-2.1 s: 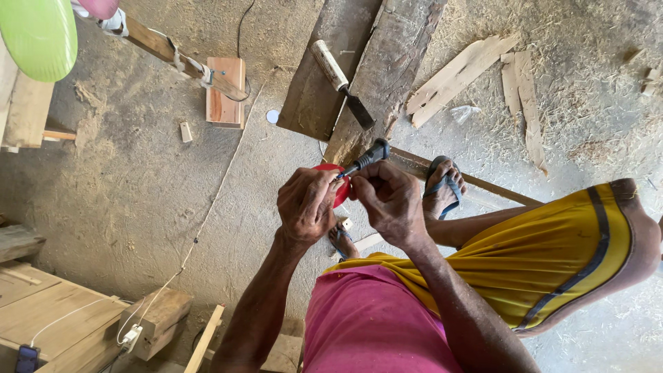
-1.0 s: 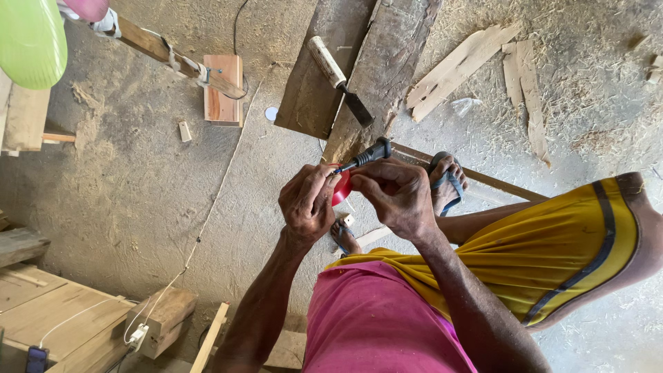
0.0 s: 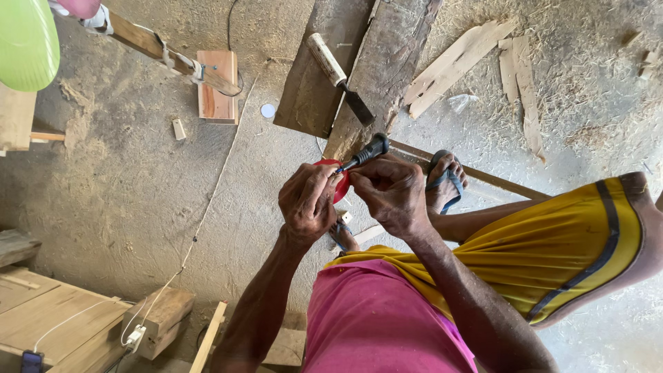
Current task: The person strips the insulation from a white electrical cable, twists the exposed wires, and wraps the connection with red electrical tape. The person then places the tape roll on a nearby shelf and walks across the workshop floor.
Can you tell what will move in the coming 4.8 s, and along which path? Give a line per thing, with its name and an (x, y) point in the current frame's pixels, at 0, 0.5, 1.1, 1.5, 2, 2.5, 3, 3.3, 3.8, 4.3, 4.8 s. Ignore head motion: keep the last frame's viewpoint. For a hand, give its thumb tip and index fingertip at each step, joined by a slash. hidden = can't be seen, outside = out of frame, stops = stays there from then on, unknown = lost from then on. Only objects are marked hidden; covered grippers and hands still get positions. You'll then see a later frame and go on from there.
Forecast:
red electrical tape roll: (338, 181) (338, 186) (339, 193) (332, 192) (332, 192) (326, 191) (378, 184) (390, 201) (414, 232) (427, 226) (431, 211)
electrical cable with black plug: (369, 152) (369, 155) (366, 162) (354, 157) (356, 160) (331, 147) (356, 159) (374, 164) (412, 177) (421, 174) (425, 173)
left hand: (340, 177)/(333, 167) (343, 182)/(335, 171) (340, 190)/(333, 180) (318, 178)/(315, 173) (320, 181)/(320, 174) (299, 174)/(309, 173) (339, 186)/(346, 185) (358, 177)/(364, 181) (395, 188)/(396, 196) (412, 187)/(415, 190) (413, 189)/(417, 193)
right hand: (355, 178)/(353, 175) (356, 181)/(354, 175) (356, 188)/(360, 189) (358, 180)/(351, 185) (351, 180)/(347, 186) (373, 172)/(361, 182) (378, 192)/(378, 189) (391, 201)/(391, 207) (413, 229)/(410, 242) (421, 223)/(427, 233) (426, 210)/(432, 221)

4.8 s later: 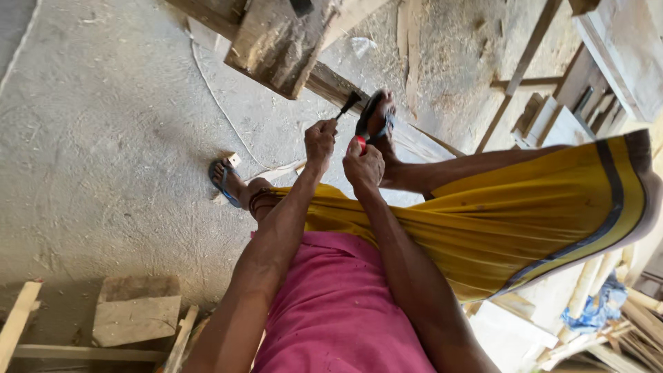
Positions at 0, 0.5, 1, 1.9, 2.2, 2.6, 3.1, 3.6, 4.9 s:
red electrical tape roll: (358, 145) (364, 140) (363, 152) (359, 165) (360, 158) (362, 148) (360, 136) (362, 140) (358, 144)
electrical cable with black plug: (350, 103) (352, 86) (359, 104) (359, 120) (362, 113) stops
left hand: (336, 120)/(339, 126) (339, 101)/(343, 104) (341, 117)/(349, 115) (347, 128)/(345, 135) (351, 124)/(351, 131) (352, 132)/(355, 136) (352, 128)/(348, 128) (354, 136)/(347, 126) (350, 139)/(344, 121)
right hand: (354, 143)/(356, 157) (351, 125)/(357, 128) (362, 151)/(368, 160) (353, 164)/(363, 166) (344, 153)/(356, 160) (360, 149)/(366, 153) (357, 140)/(359, 135) (360, 144)/(363, 143) (359, 150)/(359, 140)

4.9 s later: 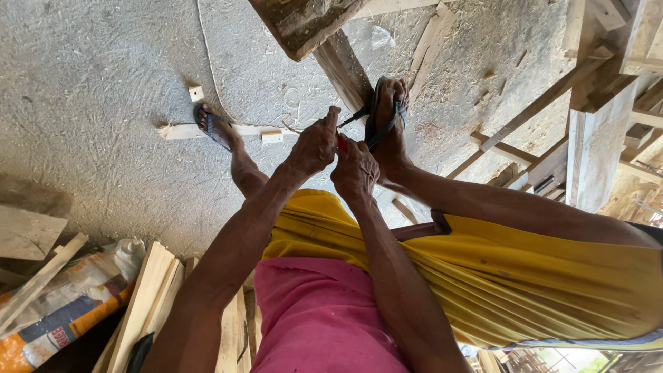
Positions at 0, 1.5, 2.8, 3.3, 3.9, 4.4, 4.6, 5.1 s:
red electrical tape roll: (341, 144) (339, 145) (336, 140) (334, 114) (327, 123) (349, 123) (335, 111) (322, 114)
left hand: (334, 135)/(336, 112) (330, 132)/(331, 133) (329, 131)/(325, 137) (328, 133)/(328, 131) (328, 128)/(327, 127) (327, 133)/(330, 128) (330, 134)/(331, 127) (335, 128)/(334, 125)
right hand: (338, 151)/(343, 139) (334, 151)/(343, 145) (331, 147)/(344, 145) (325, 87)/(334, 95) (330, 138)/(337, 130) (346, 113)/(355, 109) (325, 93)/(337, 95) (348, 138)/(350, 129)

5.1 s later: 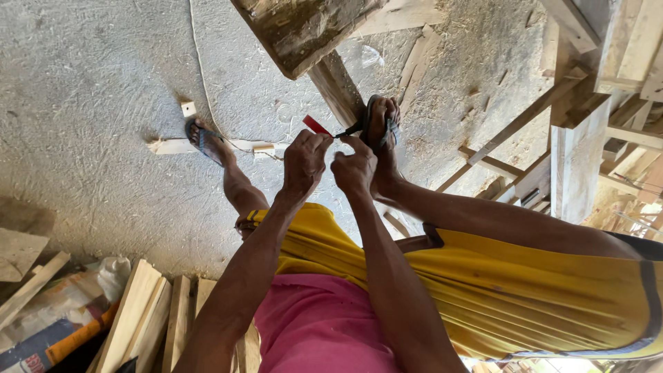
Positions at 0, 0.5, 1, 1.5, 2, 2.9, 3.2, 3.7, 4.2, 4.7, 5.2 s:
red electrical tape roll: (317, 127) (337, 151) (340, 125) (320, 125) (338, 150) (329, 118) (331, 124) (351, 131) (327, 119) (331, 126) (331, 129)
left hand: (330, 141)/(329, 138) (320, 141)/(322, 140) (322, 143)/(325, 141) (333, 146)/(331, 134) (329, 140)/(332, 140) (337, 140)/(335, 135) (333, 138)/(334, 138) (334, 139)/(334, 139) (342, 144)/(344, 128) (338, 137)/(337, 135) (328, 151)/(327, 147)
right hand: (342, 151)/(344, 143) (333, 153)/(347, 151) (341, 114)/(348, 108) (346, 111)/(345, 113) (331, 144)/(341, 143) (352, 119)/(349, 126) (333, 148)/(337, 138) (346, 119)/(352, 115) (333, 110)/(328, 98) (329, 146)/(336, 132) (321, 130)/(340, 134)

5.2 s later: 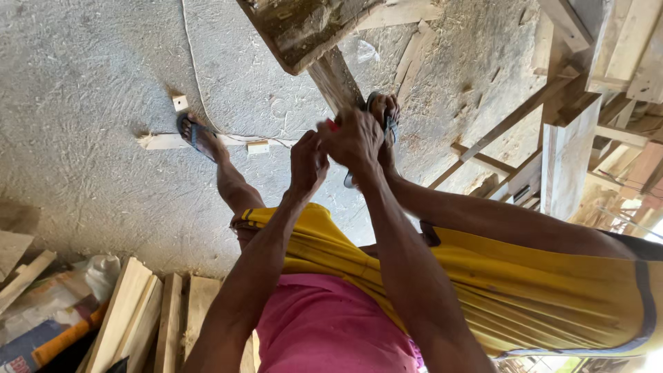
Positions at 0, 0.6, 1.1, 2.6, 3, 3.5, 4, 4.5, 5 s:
red electrical tape roll: (330, 126) (315, 132) (322, 122) (316, 123) (336, 151) (318, 130) (315, 129) (331, 151) (314, 134)
left hand: (327, 148)/(327, 145) (332, 151)/(337, 134) (336, 140)/(339, 134) (334, 142)/(333, 136) (327, 136)/(328, 134) (325, 148)/(327, 136) (331, 146)/(331, 140) (323, 134)/(324, 133) (324, 144)/(324, 135)
right hand: (321, 128)/(339, 131) (289, 99)/(314, 116) (330, 150)/(332, 135) (357, 131)/(351, 133) (326, 147)/(338, 152) (298, 111)/(317, 111) (331, 118)/(330, 113) (322, 151)/(333, 150) (298, 117)/(313, 118)

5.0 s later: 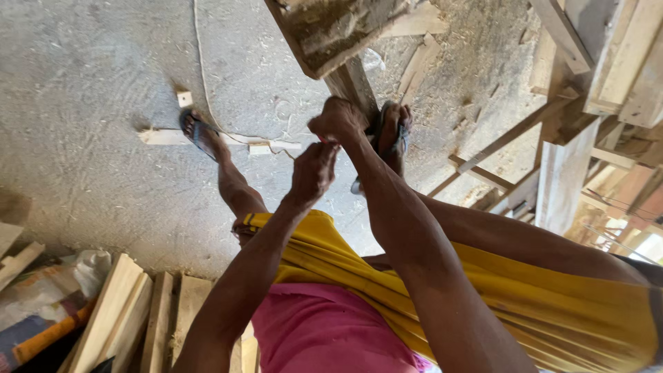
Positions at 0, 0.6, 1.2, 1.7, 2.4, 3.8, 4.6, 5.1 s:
red electrical tape roll: (326, 139) (341, 151) (324, 139) (310, 130) (336, 160) (350, 157) (332, 123) (340, 150)
left hand: (338, 150)/(339, 140) (343, 137)/(341, 141) (329, 153)/(330, 151) (339, 153)/(338, 141) (327, 148)/(329, 152) (336, 141)/(338, 141) (338, 151)/(337, 150) (339, 144)/(327, 160)
right hand: (312, 121)/(326, 123) (331, 153)/(341, 150) (317, 125)/(327, 131) (317, 122)/(315, 115) (325, 168)/(337, 164) (348, 154)/(356, 160) (357, 156)/(351, 155) (337, 158)/(346, 152)

